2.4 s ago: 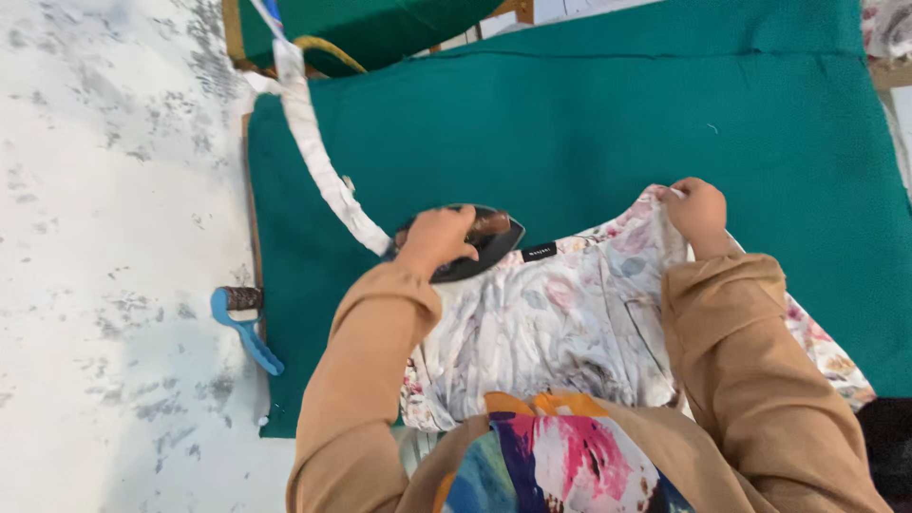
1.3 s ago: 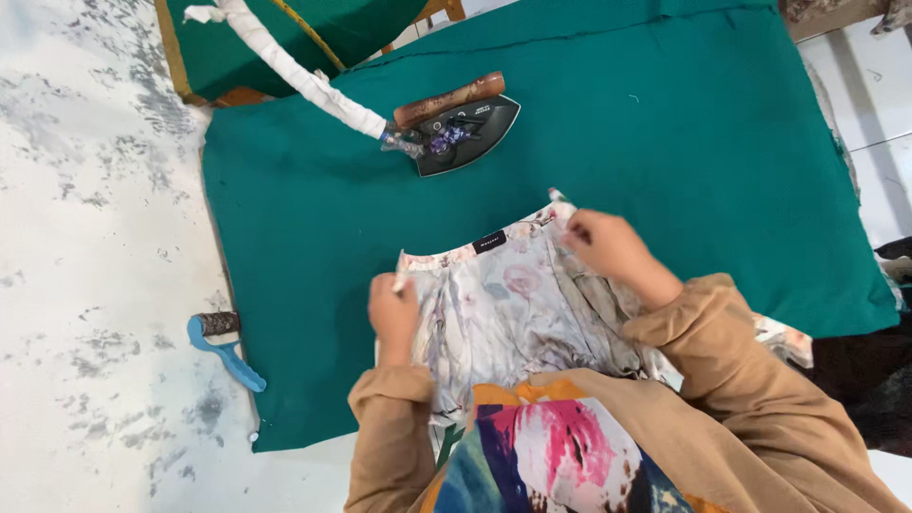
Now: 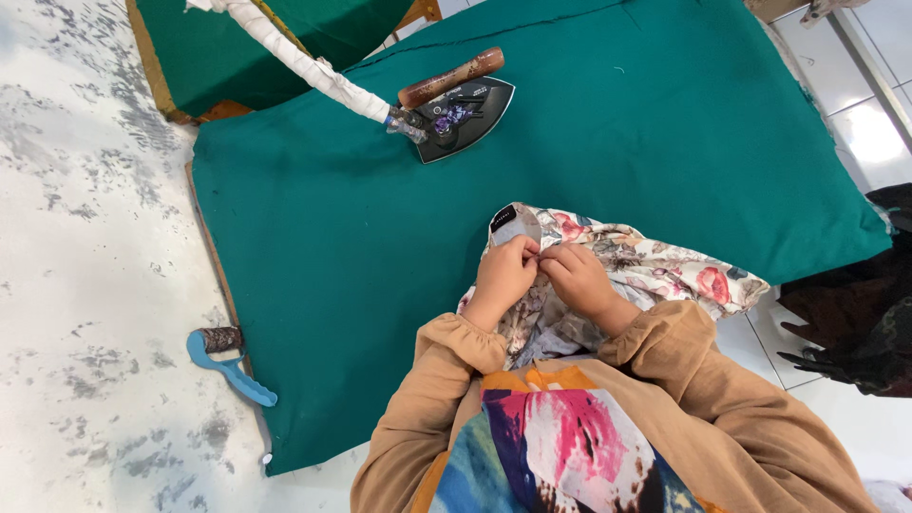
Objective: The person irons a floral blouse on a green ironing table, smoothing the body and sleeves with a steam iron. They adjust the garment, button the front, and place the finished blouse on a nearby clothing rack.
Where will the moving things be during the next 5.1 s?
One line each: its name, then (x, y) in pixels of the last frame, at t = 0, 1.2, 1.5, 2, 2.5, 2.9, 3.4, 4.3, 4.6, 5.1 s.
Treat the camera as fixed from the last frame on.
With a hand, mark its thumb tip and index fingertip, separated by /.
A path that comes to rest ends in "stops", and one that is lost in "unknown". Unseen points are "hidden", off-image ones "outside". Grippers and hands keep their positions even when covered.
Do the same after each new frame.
black steam iron with wooden handle: (456, 111) (456, 111) (456, 111) (390, 179) (275, 244) stops
floral blouse: (584, 278) (567, 292) (550, 292) (548, 291) (553, 297) (565, 357) (539, 421) (627, 410) (630, 352) (532, 200)
left hand: (534, 258)/(534, 249) (522, 275)/(522, 264) (520, 183)/(502, 147) (428, 194)/(417, 192) (475, 301)/(465, 298) (463, 380)/(461, 377) outside (401, 498)/(405, 495) (466, 440)/(458, 436) (273, 189)/(265, 171)
right hand: (547, 270)/(543, 264) (537, 272)/(537, 265) (562, 230)/(560, 216) (625, 233)/(632, 242) (618, 276)/(628, 265) (668, 361)/(652, 304) (567, 421)/(554, 408) (777, 256)/(774, 258) (784, 239)/(771, 230) outside

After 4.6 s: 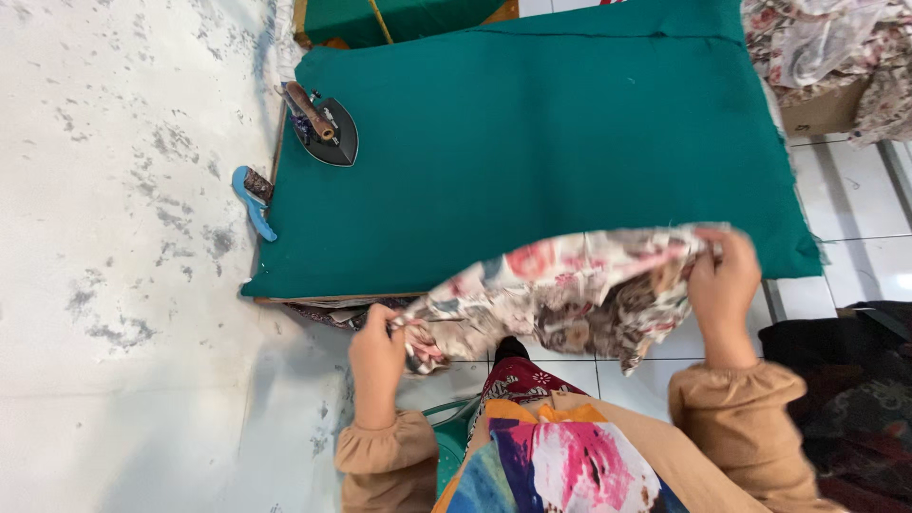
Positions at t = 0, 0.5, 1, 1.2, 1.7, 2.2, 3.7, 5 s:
black steam iron with wooden handle: (322, 127) (324, 128) (325, 128) (327, 137) (466, 127) (501, 130) (333, 182) (333, 182)
floral blouse: (556, 296) (517, 144) (541, 176) (538, 189) (555, 203) (552, 198) (535, 174) (529, 176)
left hand: (396, 322)/(390, 314) (336, 65)/(335, 49) (318, 149)/(333, 137) (315, 168)/(324, 156) (486, 160)/(485, 111) (522, 160)/(514, 124) (511, 228)/(503, 210) (474, 240)/(471, 241)
right hand: (718, 249)/(707, 234) outside (496, 281)/(482, 255) (503, 329)/(483, 309) (496, 332)/(482, 317) (494, 336)/(483, 314) (551, 296)/(549, 291) (537, 249)/(543, 244)

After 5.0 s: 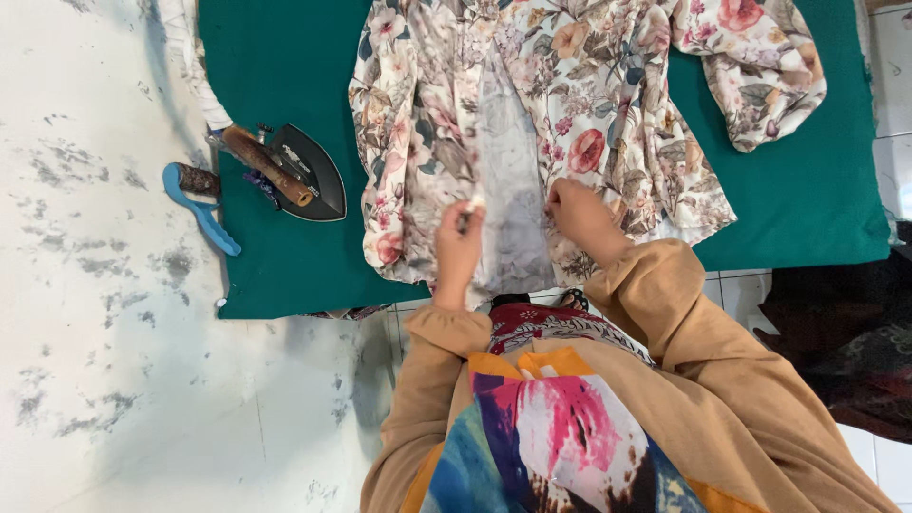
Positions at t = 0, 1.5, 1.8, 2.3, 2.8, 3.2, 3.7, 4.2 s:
left hand: (474, 212)/(469, 210) (511, 225)/(506, 219) (511, 224)/(508, 216) (517, 231)/(517, 217) (523, 228)/(520, 215) (525, 229)/(521, 215) (532, 235)/(520, 209) (521, 212)/(515, 211)
right hand: (546, 208)/(553, 202) (524, 223)/(525, 217) (524, 223)/(525, 217) (525, 215)/(530, 208) (521, 208)/(529, 216) (522, 207)/(527, 214) (525, 207)/(537, 200) (522, 207)/(535, 192)

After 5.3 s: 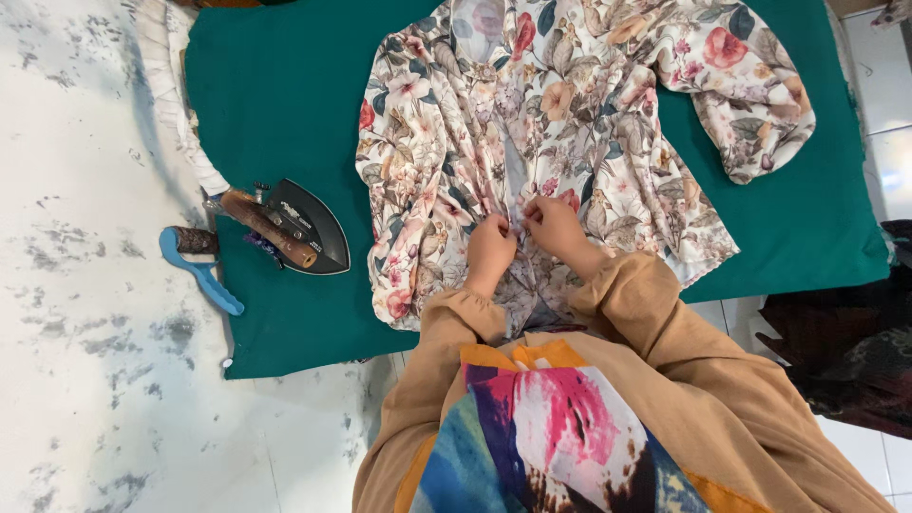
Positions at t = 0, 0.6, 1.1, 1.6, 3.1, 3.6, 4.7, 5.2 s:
left hand: (518, 230)/(507, 225) (525, 242)/(522, 228) (527, 255)/(521, 226) (524, 204)/(519, 188) (510, 208)/(507, 195) (520, 213)/(511, 186) (497, 161)/(493, 155) (501, 169)/(498, 157)
right hand: (525, 220)/(527, 215) (530, 228)/(535, 223) (529, 231)/(539, 231) (535, 232)/(535, 230) (515, 195)/(521, 192) (517, 192)/(529, 194) (511, 158)/(514, 154) (504, 156)/(509, 153)

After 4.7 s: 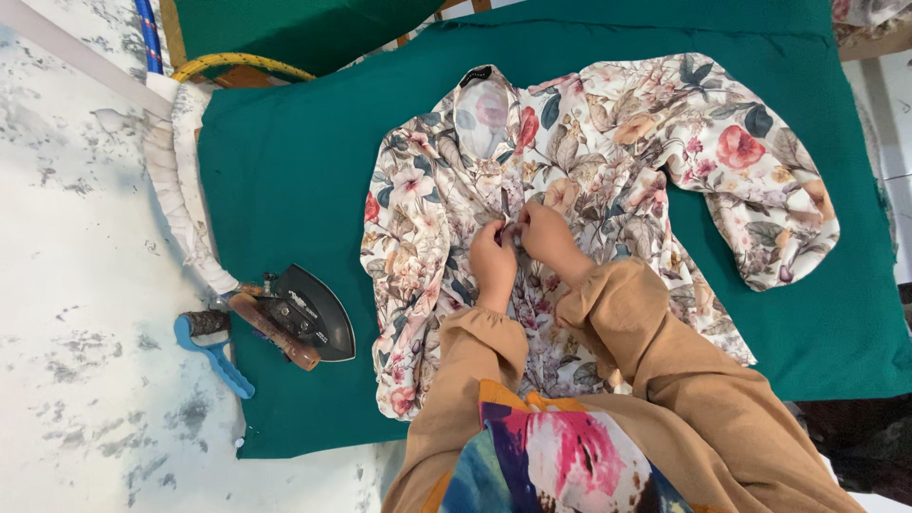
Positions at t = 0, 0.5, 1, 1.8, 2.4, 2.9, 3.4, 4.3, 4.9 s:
floral blouse: (542, 228) (540, 229) (542, 231) (542, 233) (543, 233) (536, 240) (534, 246) stops
left hand: (506, 231)/(502, 224) (510, 239)/(507, 226) (522, 246)/(508, 224) (520, 248)/(507, 224) (525, 247)/(508, 220) (497, 206)/(485, 199) (495, 194)/(495, 188) (513, 212)/(501, 186) (502, 210)/(501, 201)
right hand: (520, 225)/(523, 221) (513, 225)/(519, 220) (513, 220)/(524, 221) (512, 220)/(521, 221) (515, 217)/(522, 210) (516, 200)/(513, 194) (507, 192)/(510, 185) stops

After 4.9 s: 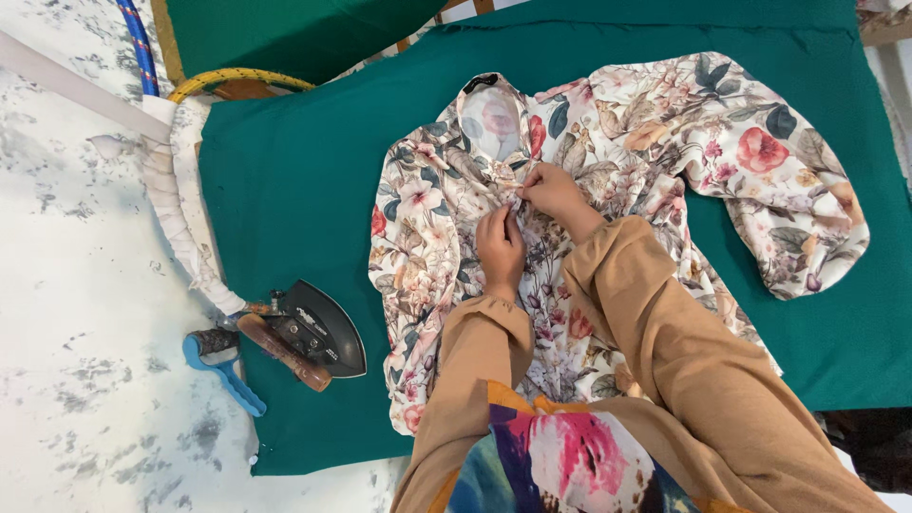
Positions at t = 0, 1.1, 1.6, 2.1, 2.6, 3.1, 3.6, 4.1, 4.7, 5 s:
floral blouse: (544, 254) (540, 249) (552, 242) (734, 318) (684, 293) (699, 290) (691, 290) (686, 263) (707, 268) (706, 282)
left hand: (511, 215)/(509, 206) (518, 209)/(511, 189) (435, 357)/(398, 341) (431, 311)/(417, 305) (385, 323)/(387, 328) (417, 334)/(388, 341) (403, 341)/(395, 339) (362, 297)/(361, 312) (417, 303)/(408, 312) (413, 301)/(407, 304)
right hand: (513, 191)/(522, 185) (517, 181)/(523, 167) (673, 307)/(662, 279) (907, 288)/outside (784, 210)/(791, 222) (847, 169)/(835, 173) (848, 187)/(836, 191) (783, 103)/(812, 95) (642, 325)/(654, 316) (645, 320)/(648, 319)

